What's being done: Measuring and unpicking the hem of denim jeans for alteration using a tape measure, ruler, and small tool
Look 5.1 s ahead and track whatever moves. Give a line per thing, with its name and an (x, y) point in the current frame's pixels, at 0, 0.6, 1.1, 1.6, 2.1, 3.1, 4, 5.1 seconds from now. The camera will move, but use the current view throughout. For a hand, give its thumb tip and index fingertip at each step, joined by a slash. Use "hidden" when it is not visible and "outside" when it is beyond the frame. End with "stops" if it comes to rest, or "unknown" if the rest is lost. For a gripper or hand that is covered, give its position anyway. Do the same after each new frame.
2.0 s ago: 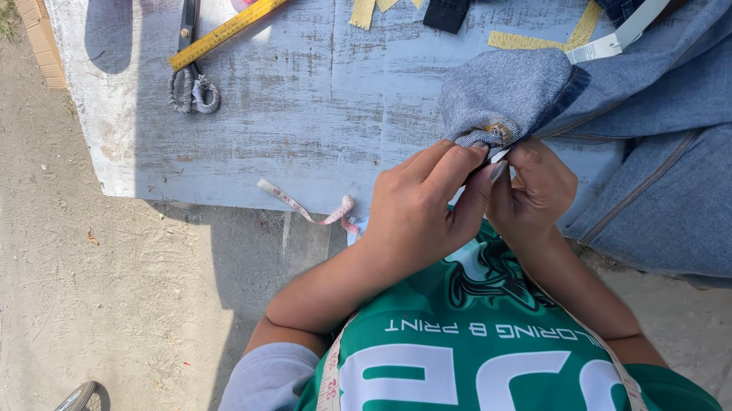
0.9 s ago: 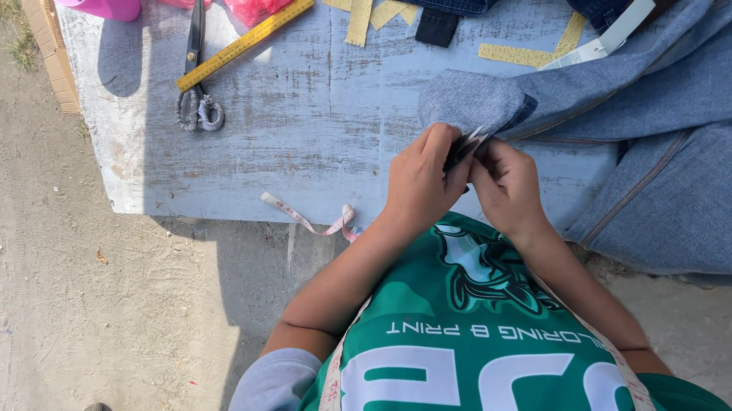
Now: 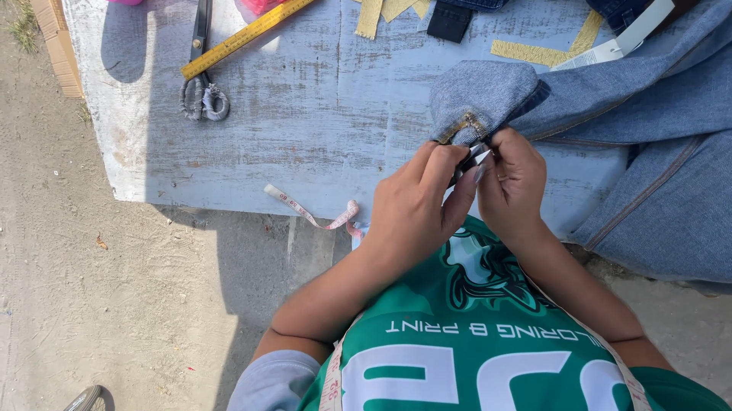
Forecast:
small black thread snips: (469, 162) (465, 164) (430, 135) (434, 123) (428, 111) (453, 152) (425, 138) (446, 167)
left hand: (473, 171)/(464, 157) (480, 159)/(464, 154) (472, 151)/(443, 135) (445, 122)/(442, 119) (453, 118)/(426, 99) (457, 151)/(450, 155) (441, 129)/(441, 136) (452, 172)/(440, 160)
right hand: (488, 145)/(479, 161) (484, 151)/(474, 160) (483, 155)/(472, 166) (468, 141)/(461, 154) (467, 136)/(464, 141) (474, 139)/(473, 141) (460, 146)/(454, 161) (470, 148)/(471, 145)

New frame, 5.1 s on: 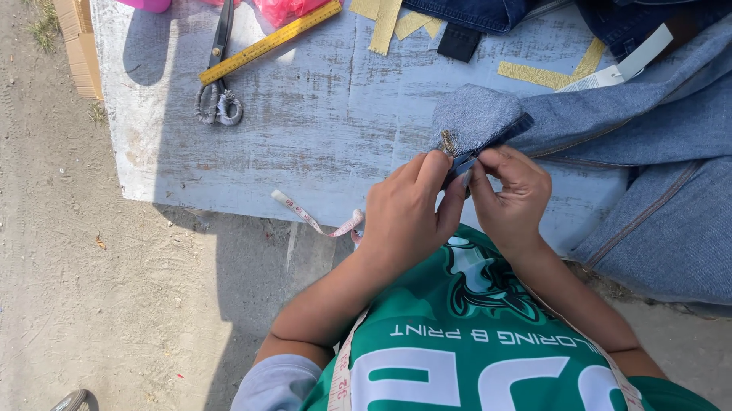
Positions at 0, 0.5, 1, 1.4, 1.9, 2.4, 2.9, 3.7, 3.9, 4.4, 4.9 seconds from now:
light blue inside-out jeans: (624, 127) (632, 125) (636, 124) (639, 123) (628, 124) stops
small black thread snips: (454, 175) (458, 177) (459, 175) (443, 172) (429, 145) (433, 144) (451, 171) (450, 174) (440, 165) (447, 159) (463, 165)
left hand: (459, 179)/(448, 168) (468, 177)/(452, 179) (477, 177)/(457, 177) (480, 192)/(449, 161) (441, 142)/(439, 145) (453, 143)/(450, 138) (458, 181)/(445, 170) (468, 172)/(451, 170) (465, 157)/(449, 151) (449, 166)/(452, 153) (456, 168)/(466, 152)
right hand: (476, 159)/(477, 156) (479, 169)/(481, 164) (484, 169)/(482, 175) (476, 172)/(476, 175) (457, 167)/(457, 175) (462, 165)/(464, 170) (467, 162)/(467, 159) (466, 167)/(465, 172) (467, 165)/(460, 172) (466, 170)/(465, 194) (479, 170)/(479, 182)

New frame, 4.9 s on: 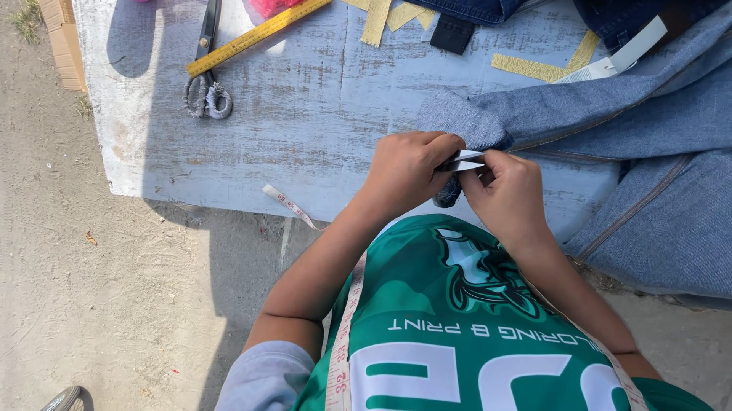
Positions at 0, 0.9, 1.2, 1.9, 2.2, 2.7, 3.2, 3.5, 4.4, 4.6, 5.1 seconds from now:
small black thread snips: (456, 162) (449, 178) (451, 174) (442, 174) (427, 151) (434, 152) (422, 150) (443, 170) (437, 181) (439, 181) (428, 160)
left hand: (449, 165)/(459, 148) (454, 175)/(452, 165) (453, 176)/(453, 166) (461, 171)/(450, 170) (460, 159)/(442, 156) (450, 153)/(448, 154) (450, 151)/(449, 151) (450, 176)/(447, 155) (446, 179)/(443, 171) (451, 177)/(446, 174) (448, 160)/(445, 167)
right hand: (472, 167)/(472, 179) (473, 157)/(468, 172) (474, 160)/(468, 173) (470, 164)/(472, 185) (463, 171)/(467, 186) (457, 175)/(462, 188) (464, 171)/(463, 170) (467, 161)/(466, 156) (459, 170)/(462, 164) (458, 173)/(464, 169) (450, 178)/(452, 179)

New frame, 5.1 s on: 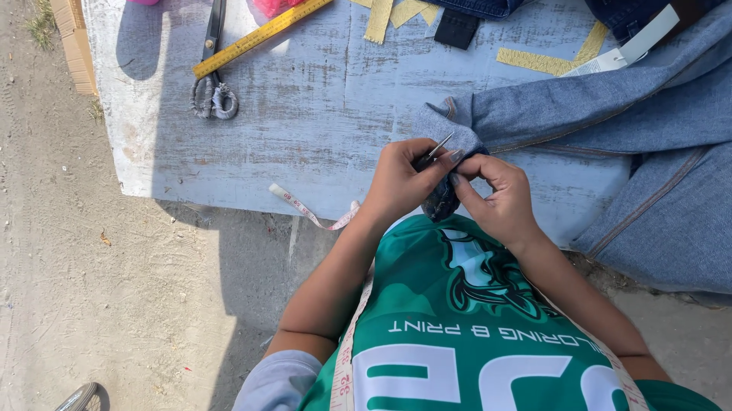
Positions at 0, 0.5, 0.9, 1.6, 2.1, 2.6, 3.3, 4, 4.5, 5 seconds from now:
small black thread snips: (430, 155) (422, 152) (427, 140) (430, 128) (449, 172) (452, 165) (408, 138) (415, 144) (439, 172) (437, 171)
left hand: (451, 155)/(448, 163) (447, 160)/(442, 171) (442, 133)/(433, 146) (459, 135)/(435, 98) (450, 172)/(449, 161) (452, 160)/(453, 156) (444, 142)/(440, 148) (440, 139)/(439, 137) (443, 176)/(441, 164) (451, 168)/(444, 162)
right hand: (453, 173)/(456, 175) (447, 174)/(451, 173) (462, 166)/(460, 161) (468, 156)/(473, 150) (464, 157)/(473, 150) (464, 159)/(468, 156) (444, 159)/(445, 166) (453, 161)/(455, 166) (462, 161)/(463, 161) (460, 161)/(457, 172)

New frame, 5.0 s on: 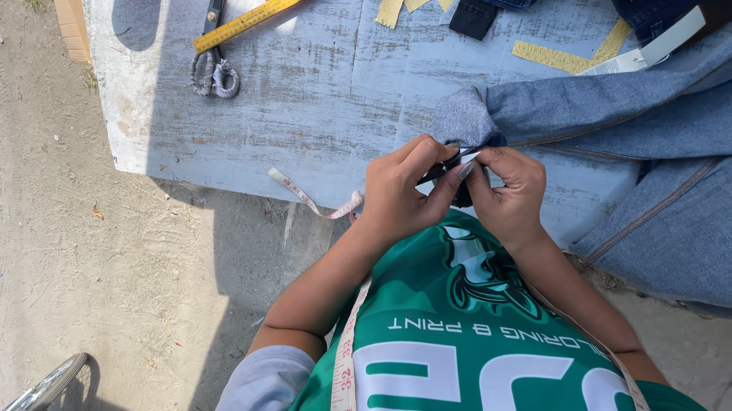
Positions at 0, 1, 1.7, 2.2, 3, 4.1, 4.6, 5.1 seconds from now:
light blue inside-out jeans: (637, 115) (640, 118) (648, 123) (640, 119) (688, 136) (632, 124) (582, 121) (538, 114)
small black thread snips: (446, 166) (445, 161) (414, 118) (446, 146) (433, 22) outside stops
left hand: (461, 164)/(455, 157) (461, 164)/(446, 159) (447, 123)/(424, 115) (439, 151)/(436, 140) (466, 22)/(426, 59) (258, 108)/(246, 98) (271, 144)/(270, 131) (268, 135)/(266, 120)
right hand: (469, 156)/(465, 167) (474, 152)/(472, 162) (443, 178)/(444, 186) (455, 162)/(453, 174) (533, 146)/(535, 127) (645, 105)/(621, 126) (634, 54)/(627, 76) (695, 62)/(678, 61)

